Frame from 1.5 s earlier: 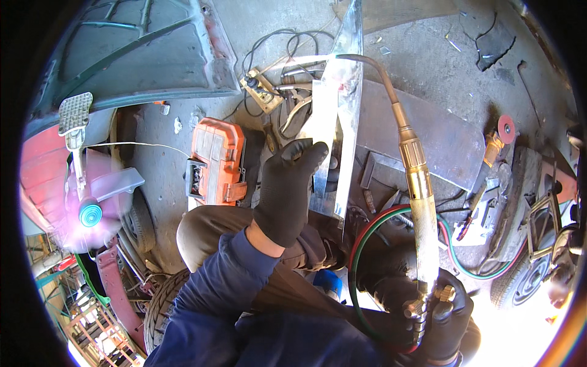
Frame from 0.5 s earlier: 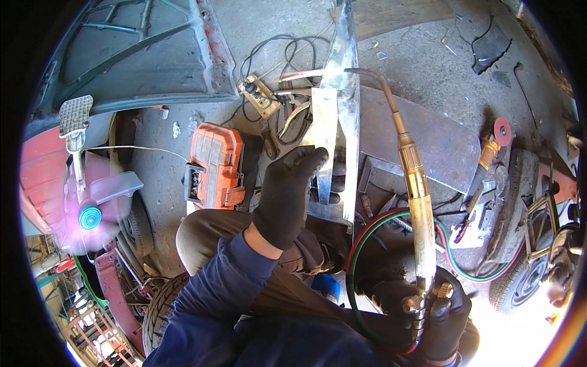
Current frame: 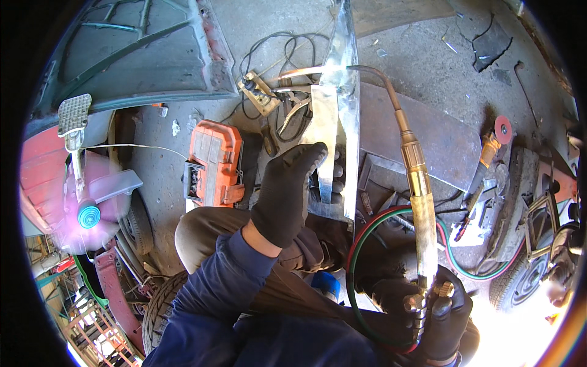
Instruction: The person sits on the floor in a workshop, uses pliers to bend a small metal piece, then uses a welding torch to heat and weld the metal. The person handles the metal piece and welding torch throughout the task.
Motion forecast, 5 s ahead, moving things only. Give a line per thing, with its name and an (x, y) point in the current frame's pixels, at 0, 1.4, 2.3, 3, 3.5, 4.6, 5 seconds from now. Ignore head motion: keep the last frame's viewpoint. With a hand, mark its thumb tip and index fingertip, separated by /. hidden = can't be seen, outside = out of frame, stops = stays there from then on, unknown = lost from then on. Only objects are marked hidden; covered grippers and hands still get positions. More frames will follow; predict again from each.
right hand: (450, 304)/(432, 274) (444, 297)/(429, 266) stops

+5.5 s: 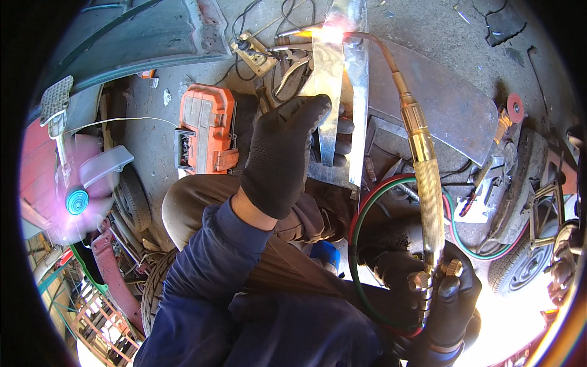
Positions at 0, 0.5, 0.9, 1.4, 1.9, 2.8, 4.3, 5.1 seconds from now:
brass welding torch: (423, 150) (422, 150) (422, 148) (422, 149) (421, 149) (421, 148) (420, 148) (480, 147)
left hand: (315, 127)/(329, 112) (314, 124)/(329, 108) (317, 127)/(331, 111) (314, 129)/(330, 113) (320, 121)/(337, 108) (315, 110)/(333, 107) (320, 128)/(330, 113) (322, 129)/(334, 112)
right hand: (457, 281)/(441, 244) (459, 281)/(438, 245) (458, 280)/(439, 244) (460, 281)/(437, 246) (459, 280)/(435, 246) (459, 280)/(434, 246) (458, 281)/(433, 246) (476, 329)/(448, 269)

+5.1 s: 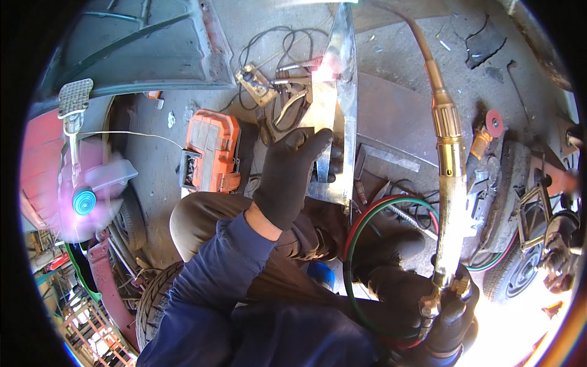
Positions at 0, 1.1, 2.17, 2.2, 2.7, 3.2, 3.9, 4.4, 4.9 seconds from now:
brass welding torch: (449, 156) (563, 201) hidden hidden hidden hidden hidden hidden hidden
long tapered sheet metal panel: (343, 94) (343, 94) (342, 67) (342, 65) (344, 67) (332, 74) (335, 147) (357, 131) (356, 129)
small tapered metal strip: (322, 113) (325, 151) (309, 96) (306, 95) (284, 87) (279, 82) (289, 122) (320, 99) (314, 103)
left hand: (319, 153)/(329, 138) (245, 122)/(262, 80) (305, 142)/(284, 89) (299, 141)/(281, 88) (269, 121)/(262, 77) (262, 118)/(258, 77) (265, 122)/(267, 112) (298, 98)/(296, 84) (291, 127)/(307, 96)
right hand: (466, 306)/(435, 266) (552, 254)/(564, 239) (454, 277)/(452, 278) (456, 277)/(455, 277) (489, 134)/(501, 91) (416, 67)/(430, 64) (410, 188)/(420, 197) (423, 172)/(432, 182) (429, 167)/(437, 174)

